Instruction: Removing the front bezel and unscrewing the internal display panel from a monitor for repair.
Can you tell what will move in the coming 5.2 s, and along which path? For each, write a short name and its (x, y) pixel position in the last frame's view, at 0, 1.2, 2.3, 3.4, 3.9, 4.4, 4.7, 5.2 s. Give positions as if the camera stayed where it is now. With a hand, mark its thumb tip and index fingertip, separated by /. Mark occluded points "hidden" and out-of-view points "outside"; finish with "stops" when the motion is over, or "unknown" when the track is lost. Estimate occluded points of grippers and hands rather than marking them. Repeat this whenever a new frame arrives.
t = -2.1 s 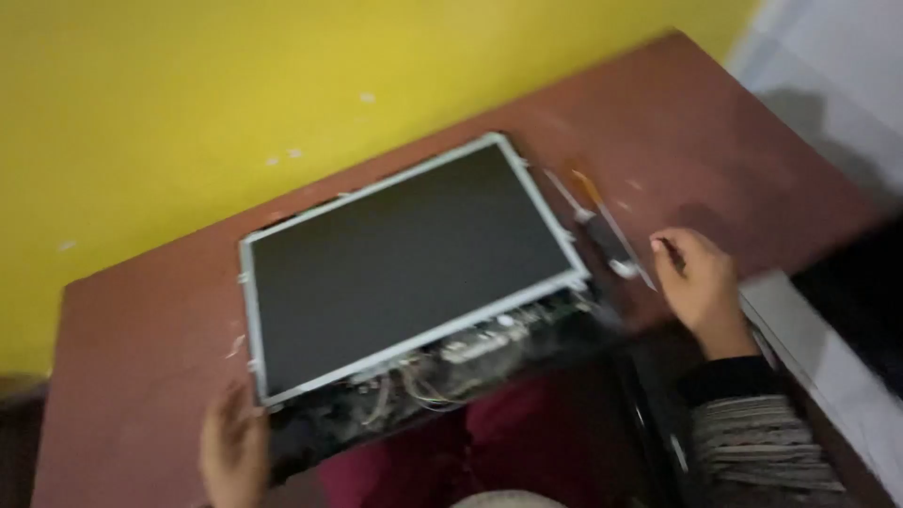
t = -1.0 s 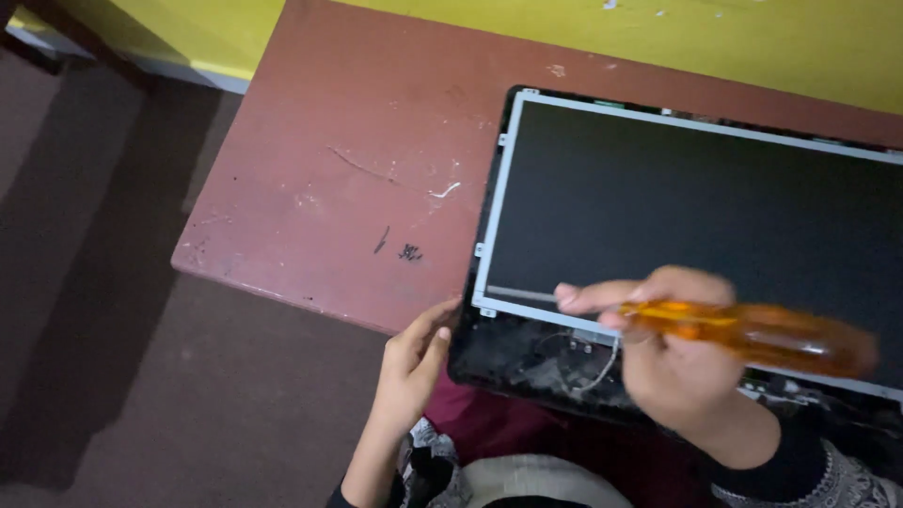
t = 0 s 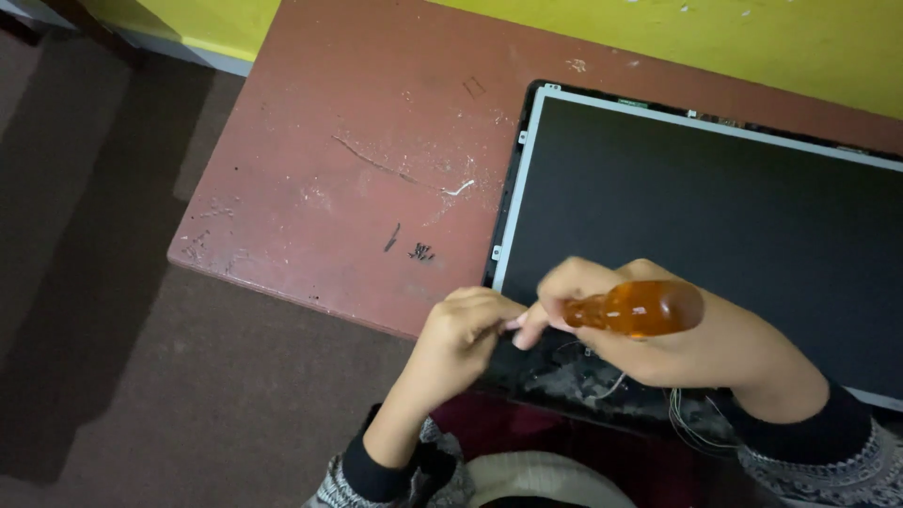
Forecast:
orange-handled screwdriver: (600, 310) (593, 285) (615, 280) (705, 211) (704, 221) (628, 287) (603, 293) (601, 294)
left hand: (493, 319)/(521, 326) (485, 323)/(491, 303) (508, 313)/(505, 314) (509, 309)/(525, 297) (502, 338)/(499, 288) (488, 346)/(467, 306) (496, 335)/(479, 307) (502, 322)/(495, 311)
right hand: (559, 324)/(538, 333) (531, 310)/(516, 292) (528, 311)/(524, 318) (560, 257)/(570, 259) (551, 270)/(565, 272) (516, 309)/(525, 308) (508, 303)/(509, 309) (516, 312)/(519, 313)

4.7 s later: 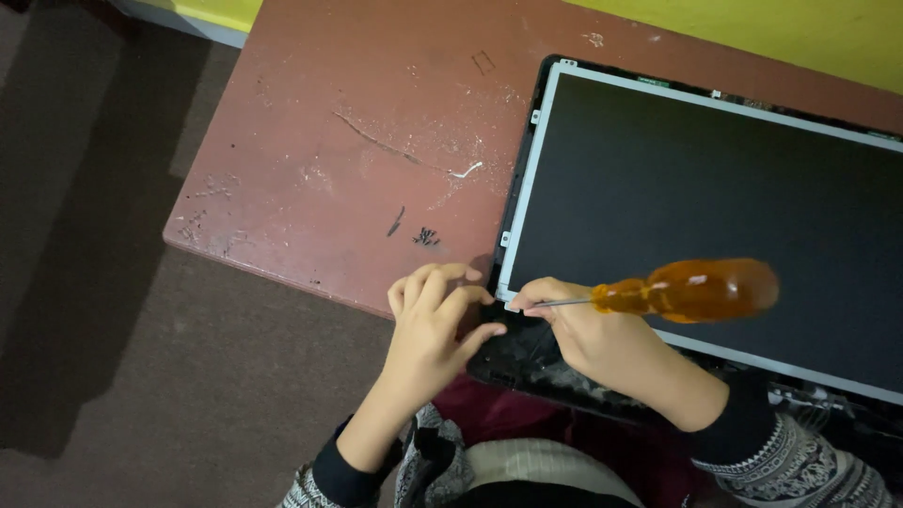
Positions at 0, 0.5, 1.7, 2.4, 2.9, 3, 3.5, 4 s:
orange-handled screwdriver: (624, 296) (620, 295) (662, 212) (659, 205) (646, 238) (649, 260) (636, 280) (564, 290)
small black screw: (512, 308) (515, 307) hidden (358, 226) stops
left hand: (504, 331)/(487, 302) (511, 318)/(504, 307) (333, 236)/(349, 230) (340, 239)/(333, 213) (489, 364)/(482, 315) (491, 371)/(481, 321) (492, 380)/(486, 332) (469, 293)/(518, 147)
right hand: (519, 301)/(520, 307) (527, 309)/(530, 311) (561, 247)/(567, 245) (565, 244)/(571, 236) (538, 264)/(536, 260) (541, 278)/(535, 276) (541, 296)/(524, 294) (530, 314)/(529, 318)

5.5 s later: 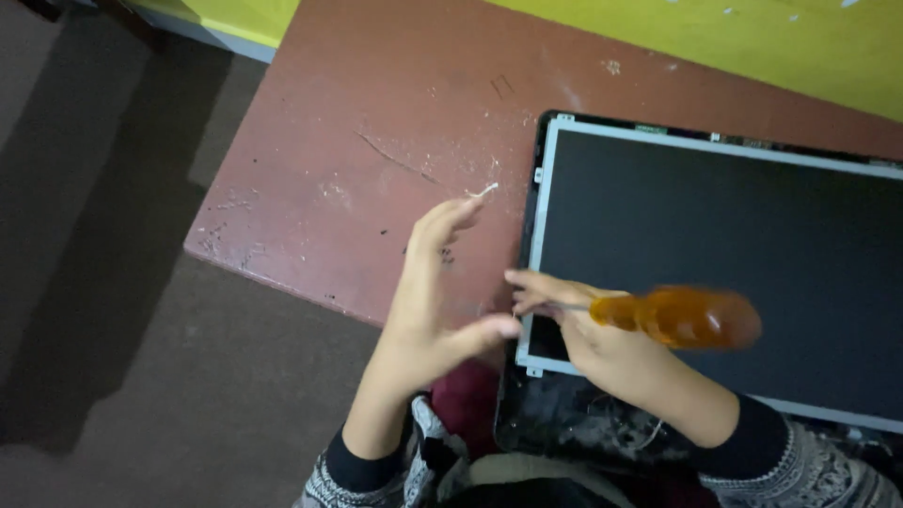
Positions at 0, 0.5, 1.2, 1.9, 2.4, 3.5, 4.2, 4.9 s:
orange-handled screwdriver: (624, 312) (593, 317) (630, 273) (715, 246) (760, 244) (660, 244) (818, 241) outside
monitor with exposed display panel: (741, 306) (741, 306) (741, 306) (741, 306) (741, 306) (741, 306) (741, 306) (773, 305)
small black screw: (523, 307) (523, 307) (523, 307) (526, 306) hidden hidden (384, 241) (384, 241)
left hand: (518, 328)/(474, 205) (500, 328)/(503, 302) (532, 332)/(502, 304) (524, 308)/(511, 304) (409, 288)/(402, 296) (354, 229)/(357, 214) (391, 276)/(391, 262) outside/(610, 446)
right hand: (548, 308)/(514, 274) (538, 308)/(513, 276) (539, 304)/(519, 293) (563, 294)/(563, 289) (605, 276)/(621, 265) (594, 264)/(604, 261) (668, 246)/(696, 246) (716, 238)/(734, 234)

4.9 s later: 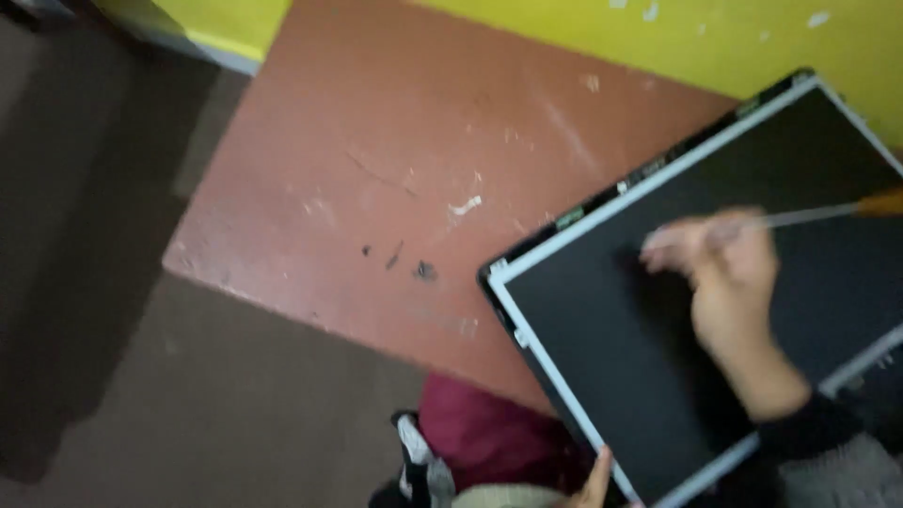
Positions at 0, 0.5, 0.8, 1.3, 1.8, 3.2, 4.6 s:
orange-handled screwdriver: (868, 206) (673, 262) (654, 284) (595, 310) (586, 299) (611, 359) (675, 274)
monitor with exposed display panel: (755, 303) (736, 299) stops
small black screw: hidden (528, 332) (528, 332) hidden hidden hidden (352, 246)
left hand: outside/(601, 449) (534, 430)/(488, 364) (463, 355)/(427, 310) (571, 339)/(606, 265) (670, 341)/(592, 282) (591, 364)/(548, 325) (351, 249)/(350, 248)
right hand: (695, 235)/(712, 232) (557, 316)/(558, 314) (556, 323)/(546, 320) (567, 328)/(549, 328) (553, 347)/(538, 334) (539, 329)/(549, 326) (588, 279)/(595, 280)

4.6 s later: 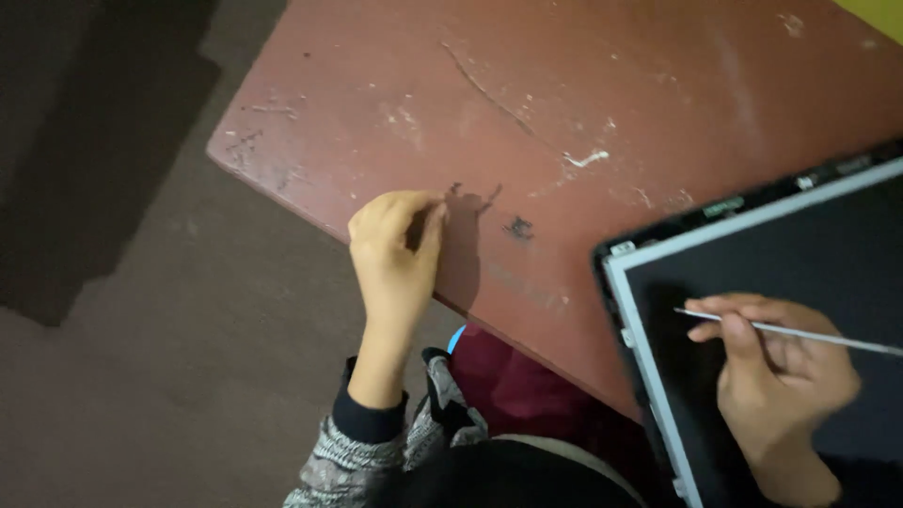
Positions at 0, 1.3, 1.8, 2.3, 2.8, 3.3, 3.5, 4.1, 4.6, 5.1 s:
orange-handled screwdriver: (875, 347) outside (900, 258) (862, 323) (765, 343) (732, 403) (658, 325) (730, 349) (746, 376) (771, 341)
monitor with exposed display panel: (840, 367) (840, 367) outside (890, 367) (858, 372) stops
left hand: (438, 204)/(438, 204) (425, 197)/(447, 173) (640, 367)/(610, 269) (627, 377)/(615, 311) (613, 366)/(589, 277) (880, 504)/(854, 447) (877, 505)/(780, 348) (731, 366)/(713, 368) (750, 386)/(747, 383) (697, 374)/(681, 324)
right hand: (729, 310)/(741, 315) (724, 308)/(733, 311) (657, 266)/(666, 270) (638, 309)/(642, 321) (633, 316)/(633, 318) (648, 352)/(667, 357) (639, 348)/(623, 330) (640, 342)/(629, 330) (663, 360)/(679, 347) (659, 344)/(641, 310)

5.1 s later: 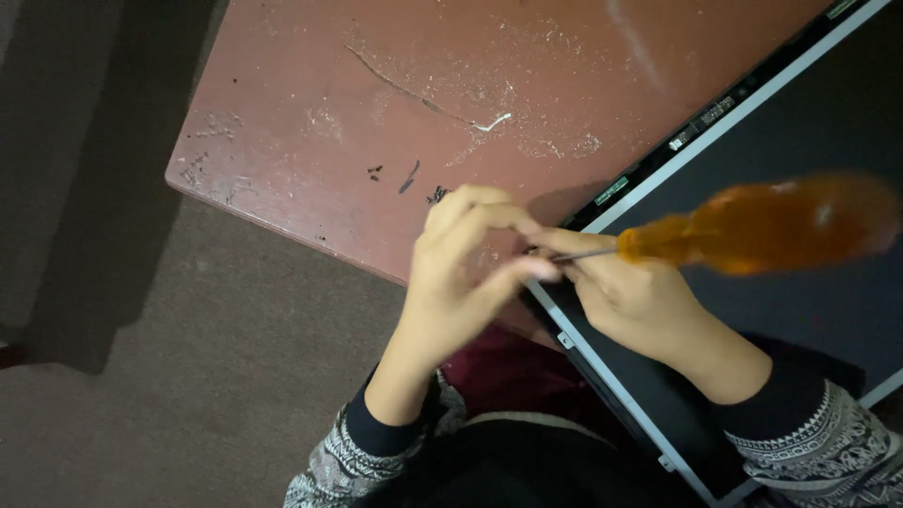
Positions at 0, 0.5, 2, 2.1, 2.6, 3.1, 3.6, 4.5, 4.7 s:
orange-handled screwdriver: (646, 244) (690, 179) (724, 150) (726, 146) (723, 148) (719, 152) (726, 142) outside outside
monitor with exposed display panel: (810, 262) (810, 262) (810, 262) (810, 262) (810, 262) (810, 262) (810, 262) (868, 276) (835, 274)
small black screw: (527, 265) (526, 264) hidden hidden hidden hidden hidden (377, 183) (377, 183)
left hand: (552, 275)/(535, 234) (518, 268)/(527, 256) (372, 119)/(410, 82) (379, 119)/(406, 98) (370, 121)/(368, 121) (346, 184)/(349, 178) (360, 185)/(367, 181) (589, 282)/(575, 208) (597, 417)/(582, 323)
right hand: (555, 268)/(529, 238) (551, 250)/(543, 239) (624, 190)/(631, 179) (622, 193)/(629, 178) (623, 192)/(628, 184) (619, 195)/(629, 182) (602, 193)/(610, 183) (901, 175)/outside (849, 162)/(873, 157)

